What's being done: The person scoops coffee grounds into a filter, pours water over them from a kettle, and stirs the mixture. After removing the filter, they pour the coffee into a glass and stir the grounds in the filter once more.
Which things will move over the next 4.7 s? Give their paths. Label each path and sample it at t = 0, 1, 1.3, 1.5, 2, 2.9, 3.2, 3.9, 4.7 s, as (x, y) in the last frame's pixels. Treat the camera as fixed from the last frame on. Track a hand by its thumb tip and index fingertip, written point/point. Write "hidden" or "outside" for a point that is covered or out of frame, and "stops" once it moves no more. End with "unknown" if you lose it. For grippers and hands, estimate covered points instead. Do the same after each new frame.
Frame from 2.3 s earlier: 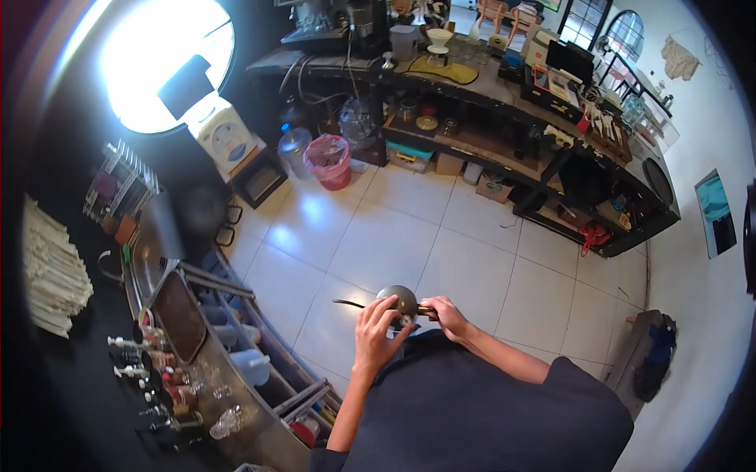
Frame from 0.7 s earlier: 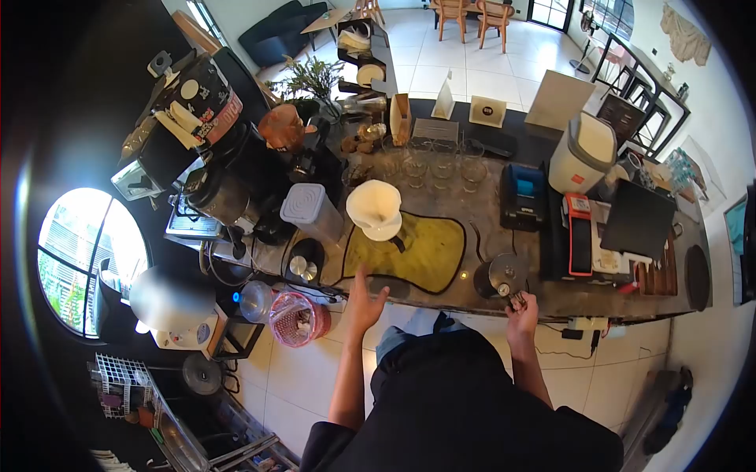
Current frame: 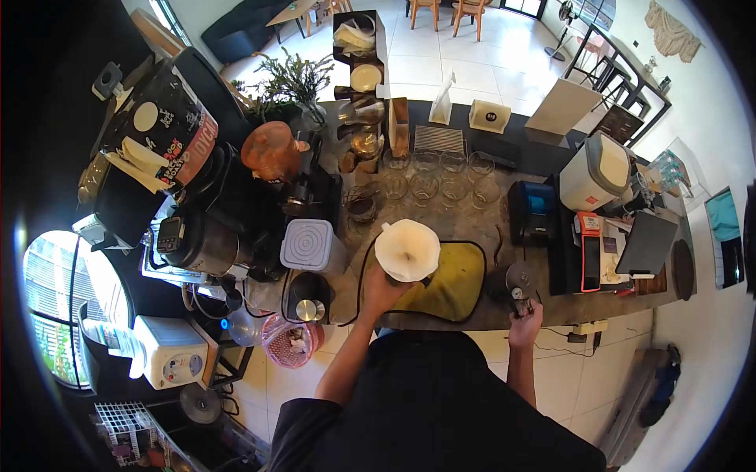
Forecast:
pale blue square container lid: (307, 244) (307, 244) (310, 243) (303, 247) (261, 269) (270, 260) stops
left hand: (415, 282)/(401, 257) (340, 296)/(315, 275) (328, 265)/(305, 231) (321, 270)/(300, 238) (266, 290)/(262, 260) (277, 279)/(272, 252) (279, 276)/(276, 251) (282, 277)/(276, 252) (275, 278)/(269, 252)
right hand: (534, 300)/(530, 306) (544, 268)/(544, 264) (329, 317)/(331, 266) (325, 293)/(347, 243) (311, 251)/(309, 247) (318, 255)/(318, 251) (315, 256)/(322, 253) (327, 244)/(330, 240) (335, 241)/(339, 244)

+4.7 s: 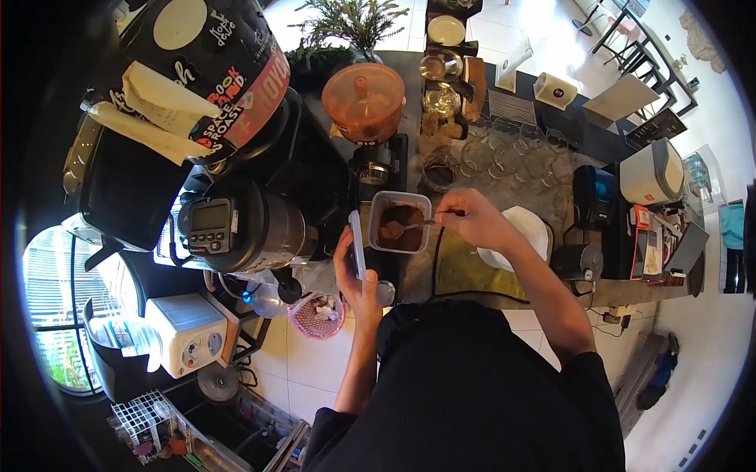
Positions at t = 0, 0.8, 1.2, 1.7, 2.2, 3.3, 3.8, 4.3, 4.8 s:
pale blue square container lid: (357, 244) (456, 221) (465, 216) (403, 249) (354, 249) (355, 250) (391, 237) (438, 241) (360, 249)
metal spoon: (416, 224) (509, 218) (542, 241) (544, 242) (405, 204) (414, 225) (468, 217) (536, 244) (520, 233)
left hand: (373, 272)/(347, 233) (423, 227)/(450, 206) (465, 237)/(456, 210) (423, 294)/(385, 234) (379, 272)/(339, 240) (375, 282)/(342, 239) (408, 282)/(374, 221) (460, 289)/(428, 223) (388, 286)/(344, 233)
right hand: (436, 221)/(439, 224) (547, 220)/(545, 226) (561, 254)/(565, 255) (570, 260)/(573, 262) (406, 227)/(410, 223) (432, 216)/(438, 222) (503, 215)/(501, 226) (556, 258)/(557, 264) (551, 248)/(552, 250)

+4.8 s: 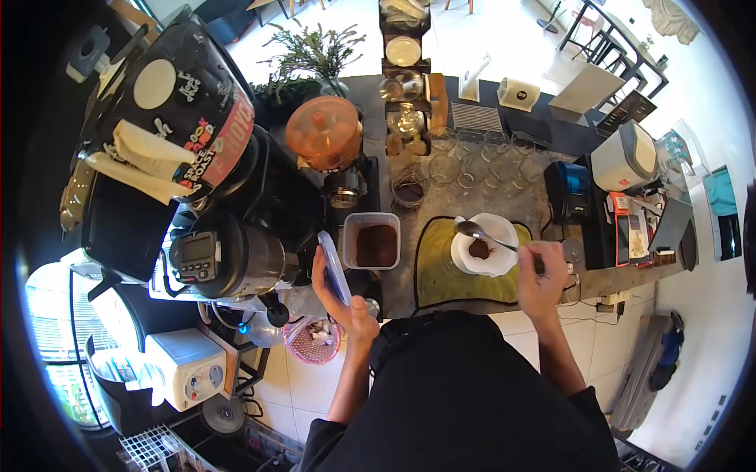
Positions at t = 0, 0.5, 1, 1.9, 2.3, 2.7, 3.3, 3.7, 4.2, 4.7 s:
pale blue square container lid: (334, 269) (355, 253) (373, 236) stops
left hand: (360, 300)/(319, 255) (386, 272)/(341, 250) (400, 261)/(382, 231) (392, 257)/(384, 232) (394, 255)/(379, 233) (458, 263)/(450, 244) (461, 282)/(448, 253) (463, 282)/(444, 250) stops
right hand: (518, 247)/(520, 249) (426, 227)/(424, 213) (554, 261)/(553, 252) (556, 255)/(556, 245) (594, 257)/(597, 245) (582, 272)/(572, 279) (538, 204)/(537, 201) (429, 181)/(427, 172) (436, 177)/(438, 176) (431, 177)/(434, 178)

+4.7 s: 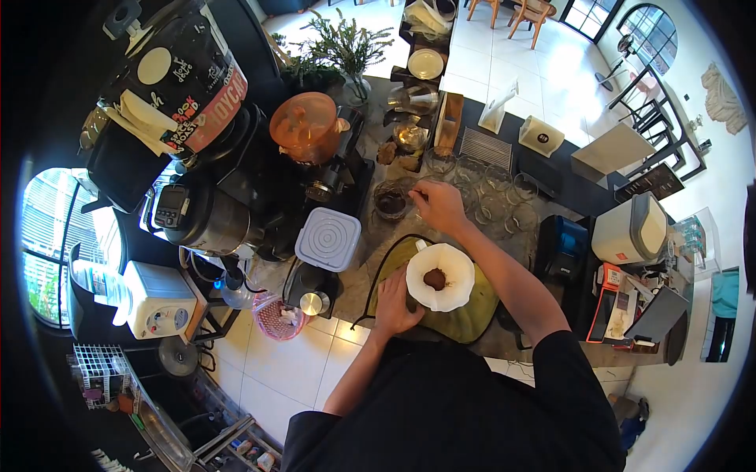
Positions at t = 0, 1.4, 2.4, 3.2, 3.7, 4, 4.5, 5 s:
black gooseneck kettle: (507, 317) (507, 317) (524, 312) (546, 329) (538, 319) (531, 308) (521, 312) (532, 313)
small metal spoon: (408, 195) (458, 277) (464, 271) stops
left hand: (419, 308)/(410, 266) (418, 305)/(410, 271) (426, 307)/(430, 276) (433, 304)/(424, 266) (432, 302)/(417, 261) stops
right hand: (413, 195)/(417, 196) (474, 278)/(479, 278) (539, 332)/(526, 343) (570, 351)/(571, 362) (556, 335)/(567, 353) (547, 326)/(561, 340) (539, 331)/(553, 345) (547, 328)/(559, 339)

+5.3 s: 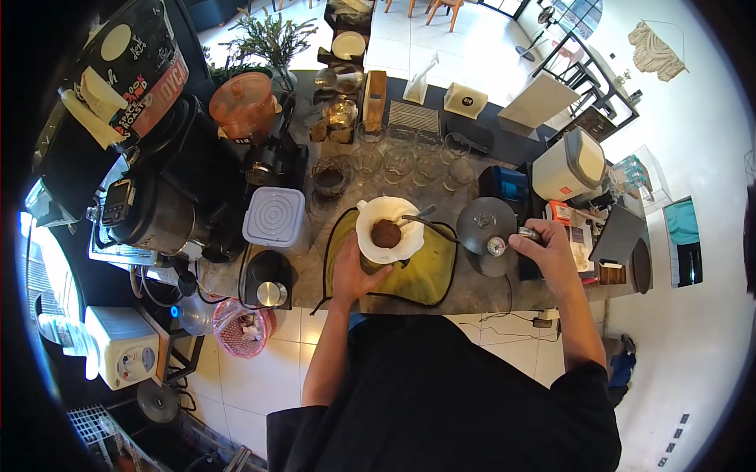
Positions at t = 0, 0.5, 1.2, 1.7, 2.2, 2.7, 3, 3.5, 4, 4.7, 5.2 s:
black gooseneck kettle: (487, 231) (474, 235) (492, 219) (478, 227) (495, 218) (495, 223) (501, 215) (497, 216) (507, 210) (491, 217) (486, 224)
right hand: (510, 238)/(527, 252) (502, 232)/(521, 248) (520, 213)/(528, 231) (512, 219)/(518, 228) (524, 210)/(536, 228) (528, 212)/(536, 223) (533, 206)/(537, 215) (529, 208)/(535, 219) (539, 203)/(552, 220) (518, 213)/(530, 226) (512, 222)/(525, 230)

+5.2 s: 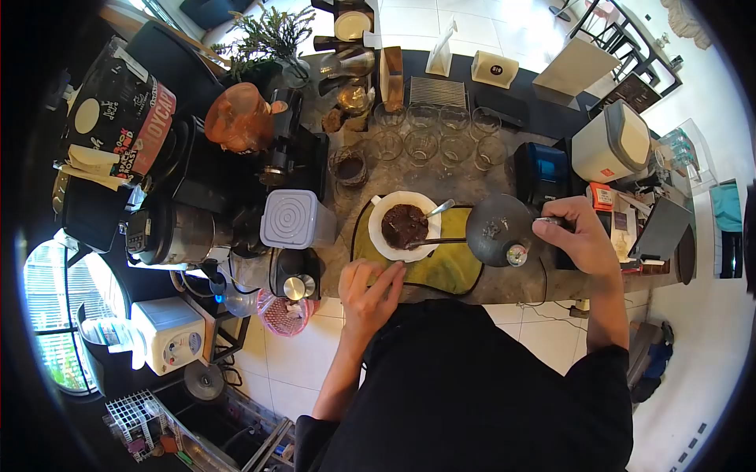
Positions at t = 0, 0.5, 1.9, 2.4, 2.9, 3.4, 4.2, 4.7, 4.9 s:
black gooseneck kettle: (500, 231) (497, 237) (493, 214) (490, 214) (490, 212) (500, 214) (518, 225) (530, 242) (532, 240)
left hand: (399, 274)/(402, 265) (381, 272)/(376, 267) (378, 237)/(373, 207) (388, 226)/(390, 196) (381, 229)/(384, 192) (363, 233)/(363, 213) (374, 260)/(371, 235) (390, 261)/(379, 232) (392, 263)/(379, 232)
right hand: (532, 227)/(549, 235) (530, 239)/(537, 223) (525, 212)/(536, 228) (522, 208)/(528, 218) (521, 211)/(527, 218) (533, 213)/(543, 228) (556, 219)/(564, 234) (568, 238)/(573, 257) (570, 240)/(574, 255)

